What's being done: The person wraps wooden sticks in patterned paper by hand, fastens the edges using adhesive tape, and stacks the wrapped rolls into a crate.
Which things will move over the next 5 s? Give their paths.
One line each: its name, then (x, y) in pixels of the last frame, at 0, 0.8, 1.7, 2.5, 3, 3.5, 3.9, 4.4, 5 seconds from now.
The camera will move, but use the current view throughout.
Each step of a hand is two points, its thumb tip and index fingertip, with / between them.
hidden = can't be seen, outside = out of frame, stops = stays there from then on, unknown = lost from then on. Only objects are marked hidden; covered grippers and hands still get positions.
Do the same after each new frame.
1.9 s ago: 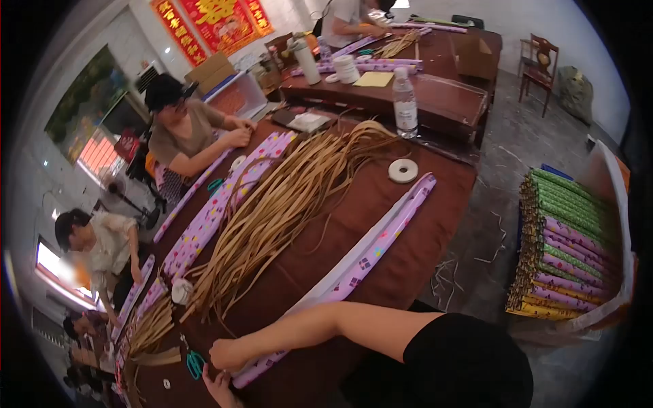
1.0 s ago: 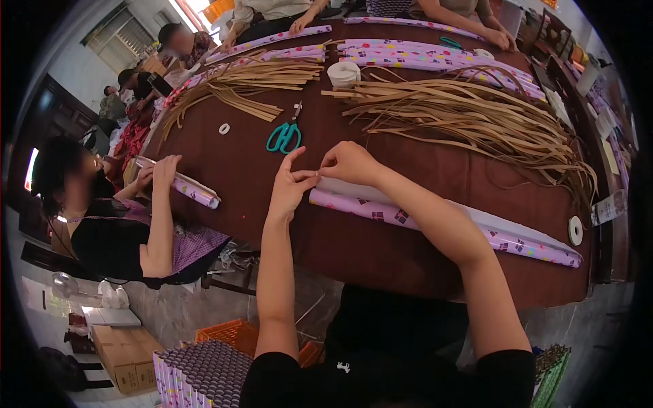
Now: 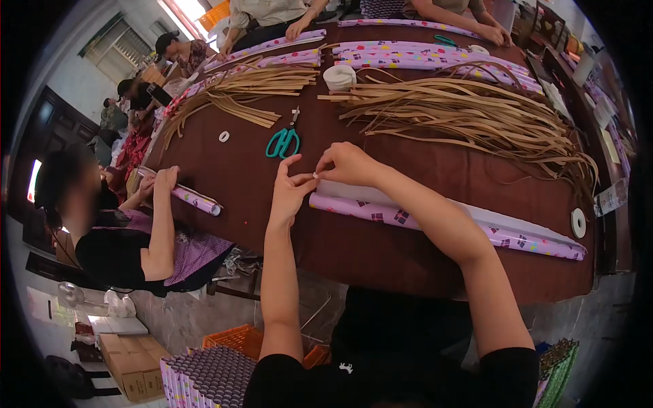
white tape backing strip: hidden hidden (318, 163) (318, 161) (318, 161) (318, 161) (319, 161) (319, 163) (365, 151)
left hand: (317, 181)/(301, 158) (315, 178)/(295, 152) (311, 178)/(295, 149) (311, 171)/(299, 151) (310, 172)/(302, 154) (311, 172)/(302, 155) (311, 172)/(303, 155) (314, 172)/(306, 153) (423, 231)/(421, 220)
right hand: (322, 176)/(322, 173) (320, 180)/(328, 177) (321, 164)/(326, 163) (321, 161)/(326, 159) (321, 160)/(326, 160) (321, 160)/(326, 160) (322, 160)/(327, 160) (321, 162)/(326, 161) (351, 119)/(351, 128)

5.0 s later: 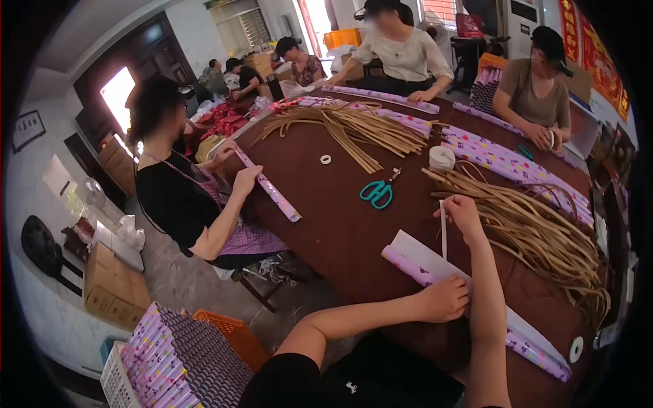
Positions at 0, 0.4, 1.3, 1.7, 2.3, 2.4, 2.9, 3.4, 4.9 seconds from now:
purple patterned wrapping paper roll: (467, 296) (474, 300) (509, 332) (520, 342) (520, 338) (519, 337) (516, 336) (511, 334) (507, 328)
white tape backing strip: (444, 231) (478, 232) hidden hidden hidden hidden hidden hidden hidden
right hand: (444, 201)/(442, 208) (485, 181)/(482, 190) unknown

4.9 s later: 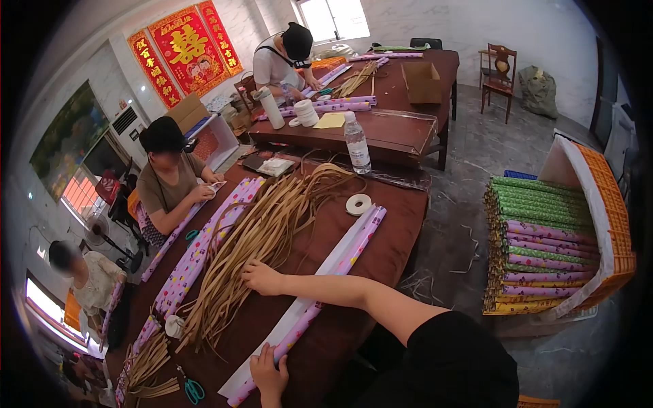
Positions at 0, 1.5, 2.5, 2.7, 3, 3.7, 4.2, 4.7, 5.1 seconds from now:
purple patterned wrapping paper roll: (309, 304) (298, 322) (301, 318) (297, 318) (292, 327) (292, 328) (300, 317) (297, 321) (296, 322)
long flat brown strip: hidden (206, 318) (270, 335) (267, 309) (274, 298) (302, 351) (314, 351) (305, 352) (306, 352)
long flat brown strip: hidden hidden hidden hidden (254, 305) (254, 305) (291, 267) (275, 252) (272, 252)
left hand: (284, 358)/(273, 349) (283, 357)/(270, 346) (265, 355)/(265, 342) (268, 355)/(266, 344) (271, 357)/(267, 347) stops
right hand: (255, 289)/(251, 288) (226, 314)/(239, 317) (270, 324)/(260, 326) (252, 262)/(249, 258) (259, 174)/(255, 171) (417, 281)/(391, 269) (311, 252)/(309, 240) (281, 229)/(278, 227) (290, 243)/(276, 238)

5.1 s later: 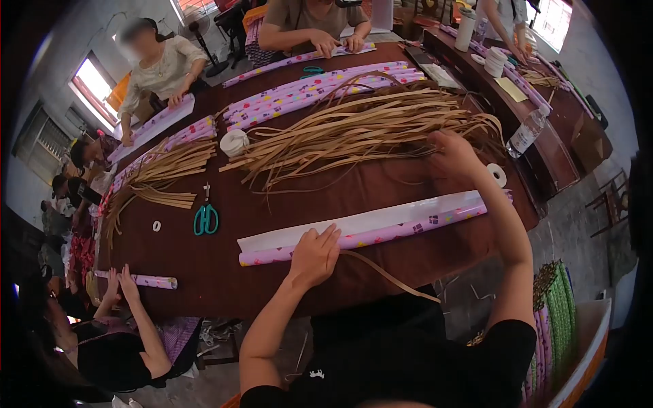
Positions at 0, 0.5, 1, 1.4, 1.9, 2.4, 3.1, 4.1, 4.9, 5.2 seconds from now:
purple patterned wrapping paper roll: (377, 226) (376, 227) (365, 229) (362, 230) (360, 235) (378, 226) (356, 235) stops
long flat brown strip: (372, 265) (373, 265) (349, 263) (345, 258) (332, 276) (333, 283) (330, 287) (345, 274) (346, 269) (337, 266)
long flat brown strip: (428, 151) (447, 158) stops
left hand: (337, 247)/(338, 232) (335, 245)/(338, 232) (345, 253)/(336, 230) (335, 251)/(332, 240) (268, 247)/(267, 237) (265, 255)/(255, 247) (254, 263)/(246, 258) (238, 259)/(239, 252) (237, 256)/(231, 247) (238, 250)/(235, 246)
right hand: (436, 155)/(427, 140) (374, 205)/(363, 192) (282, 242)/(283, 247) (281, 227)/(283, 235) (272, 232)/(272, 236) (286, 248)/(271, 238) (278, 250)/(271, 244) (275, 237)/(285, 245) (281, 245)/(285, 245) (278, 238)/(281, 241)

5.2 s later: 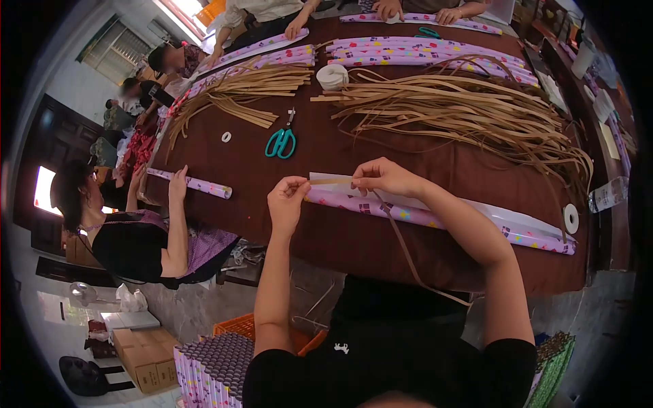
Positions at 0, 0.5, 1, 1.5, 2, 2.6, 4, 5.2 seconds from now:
purple patterned wrapping paper roll: (428, 212) (428, 212) (428, 212) (428, 212) (428, 212) (428, 212) (439, 214) (455, 218)
long flat brown strip: (400, 237) (407, 237) (406, 238) (406, 240) (405, 240) (403, 237) (401, 213) (455, 202)
left hand: (307, 184)/(305, 179) (310, 177)/(307, 172) (311, 175)/(306, 170) (313, 175)/(304, 169) (314, 175)/(306, 168) (314, 175)/(306, 168) (352, 197)/(349, 184) (350, 196)/(351, 186)
right hand: (354, 186)/(355, 189) (357, 190)/(353, 186) (360, 188)/(354, 186) (359, 186)/(353, 183) (360, 186)/(352, 180) (360, 189)/(355, 185) (372, 192)/(371, 183) (468, 204)/(480, 191)

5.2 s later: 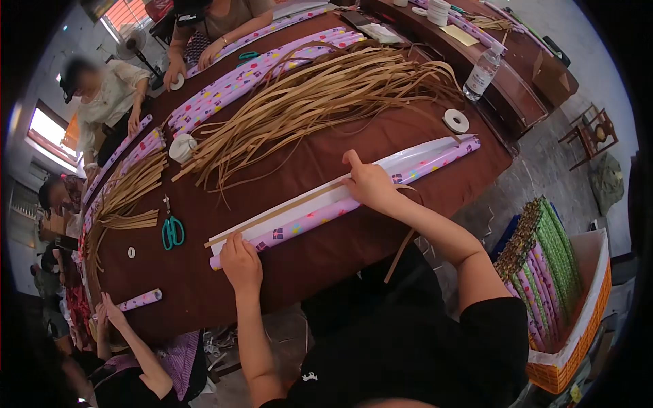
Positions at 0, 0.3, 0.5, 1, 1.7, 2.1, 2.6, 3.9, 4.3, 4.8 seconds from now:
purple patterned wrapping paper roll: (342, 199) (343, 198) (337, 201) (358, 191) (354, 210) (345, 215) (343, 215) (354, 207) (359, 208) (359, 208)
long flat brown strip: (332, 187) (333, 186) (325, 190) (339, 188) (353, 193) (339, 200) (336, 203) (345, 200) stops
left hand: (244, 242)/(240, 233) (264, 236)/(248, 228) (292, 224)/(273, 217) (349, 214)/(348, 196) (338, 238)/(335, 217) stops
right hand: (345, 180)/(347, 162) (346, 180)/(348, 162) (345, 182)/(347, 160) (345, 185)/(349, 163) (363, 171)/(376, 149) (433, 119)/(438, 124) (356, 166)/(359, 164) (463, 142)/(464, 144) (455, 144)/(457, 145) (452, 146)/(457, 145)

